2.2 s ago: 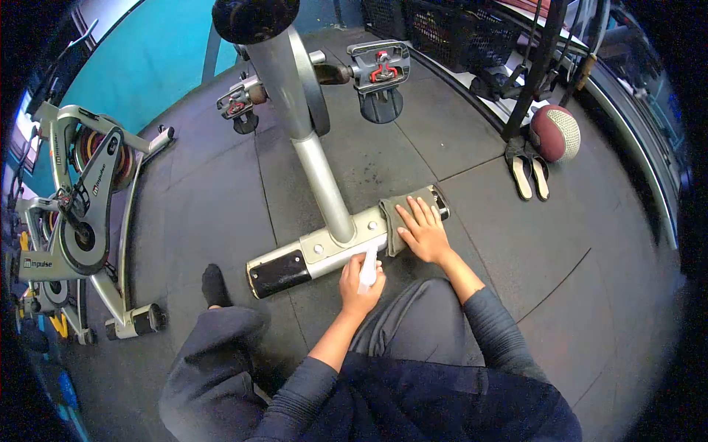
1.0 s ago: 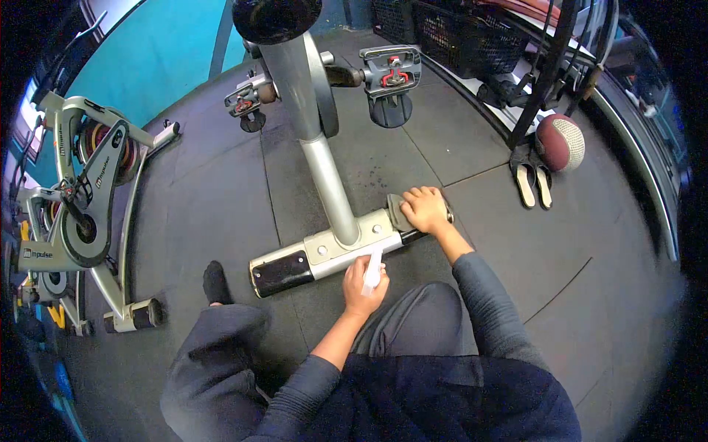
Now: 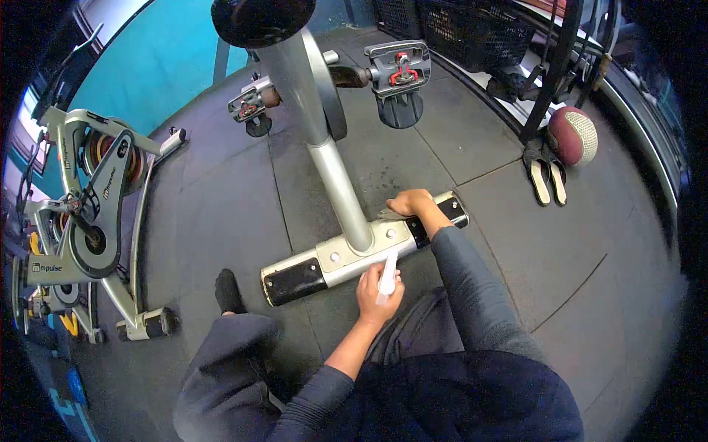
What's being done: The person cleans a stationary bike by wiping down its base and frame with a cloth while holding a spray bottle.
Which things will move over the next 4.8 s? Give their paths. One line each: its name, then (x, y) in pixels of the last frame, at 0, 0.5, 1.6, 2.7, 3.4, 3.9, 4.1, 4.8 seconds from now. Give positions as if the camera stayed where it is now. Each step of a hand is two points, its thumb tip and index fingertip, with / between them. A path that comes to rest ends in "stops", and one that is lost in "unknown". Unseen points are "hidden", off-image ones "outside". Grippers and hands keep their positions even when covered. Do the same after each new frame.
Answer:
grey-green cleaning cloth: (398, 210) (407, 222) (419, 213) (434, 205) (422, 224) (417, 210) (412, 216) (435, 218)
right hand: (387, 199)/(401, 203) (400, 224)/(397, 205) (403, 206)/(406, 204) (405, 198)/(416, 200) (405, 225)/(400, 206) (392, 202)/(403, 205) (396, 210)/(396, 205) (419, 215)/(419, 197)

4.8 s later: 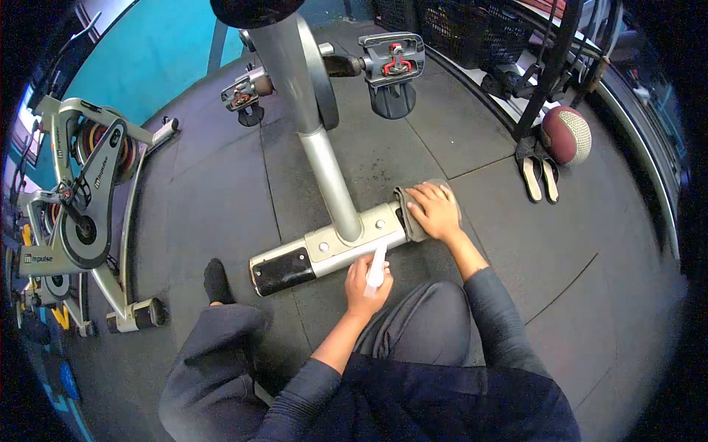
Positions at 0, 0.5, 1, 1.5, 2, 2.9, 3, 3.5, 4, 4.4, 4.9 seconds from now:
grey-green cleaning cloth: (425, 210) (424, 198) (411, 218) (403, 201) (405, 212) (397, 206) (397, 207) (398, 218) (395, 208) (392, 210) (402, 220)
right hand: (409, 207)/(409, 189) (405, 191)/(411, 191) (396, 224)/(394, 204) (379, 194)/(392, 197) (385, 215)/(385, 197) (374, 198)/(383, 199) (372, 202)/(380, 197) (376, 221)/(378, 202) (369, 199)/(378, 201) (370, 206)/(377, 205) (386, 233)/(389, 205)

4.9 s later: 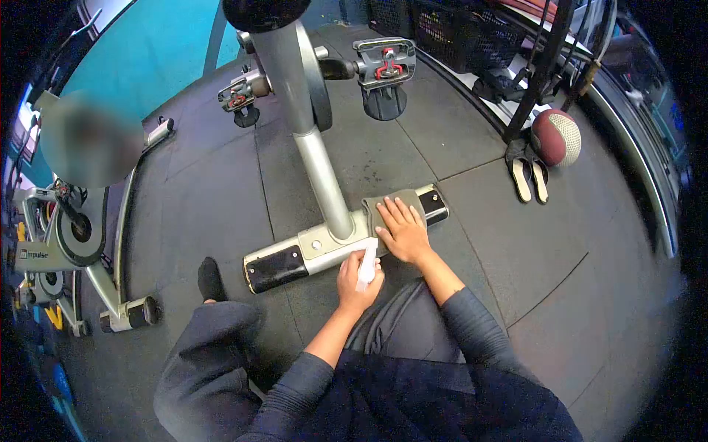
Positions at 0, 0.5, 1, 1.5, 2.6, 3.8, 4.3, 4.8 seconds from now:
grey-green cleaning cloth: (393, 219) (399, 202) (411, 215) (415, 202) (392, 207) (378, 212) (380, 216) (378, 210)
right hand: (378, 231)/(381, 204) (382, 193)/(391, 195) (398, 234)/(400, 205) (401, 192)/(409, 185) (369, 198)/(376, 197) (350, 204)/(356, 203) (357, 228)/(355, 207) (351, 204)/(356, 202)

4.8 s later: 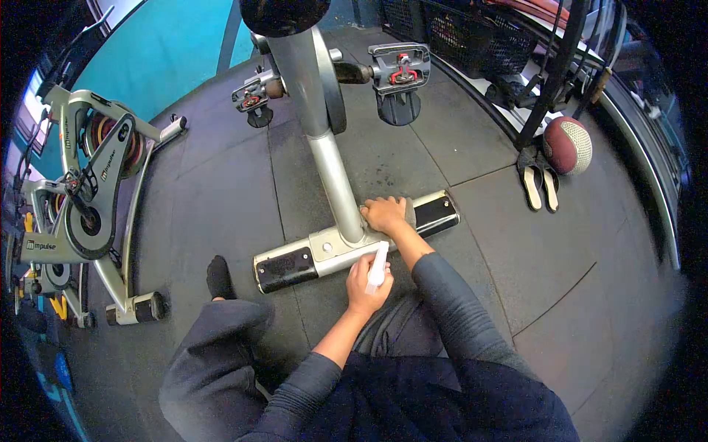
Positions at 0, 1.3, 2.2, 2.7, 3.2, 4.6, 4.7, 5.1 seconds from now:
grey-green cleaning cloth: (389, 214) (391, 218) (389, 214) (389, 222) (389, 212) (408, 217) (409, 219) (409, 210)
right hand: (363, 207)/(368, 206) (367, 222)/(365, 212) (367, 207)/(373, 210) (370, 226)/(371, 206) (368, 204)/(376, 206) (396, 235)/(396, 208) (395, 237)/(396, 210) (385, 198)/(395, 202)

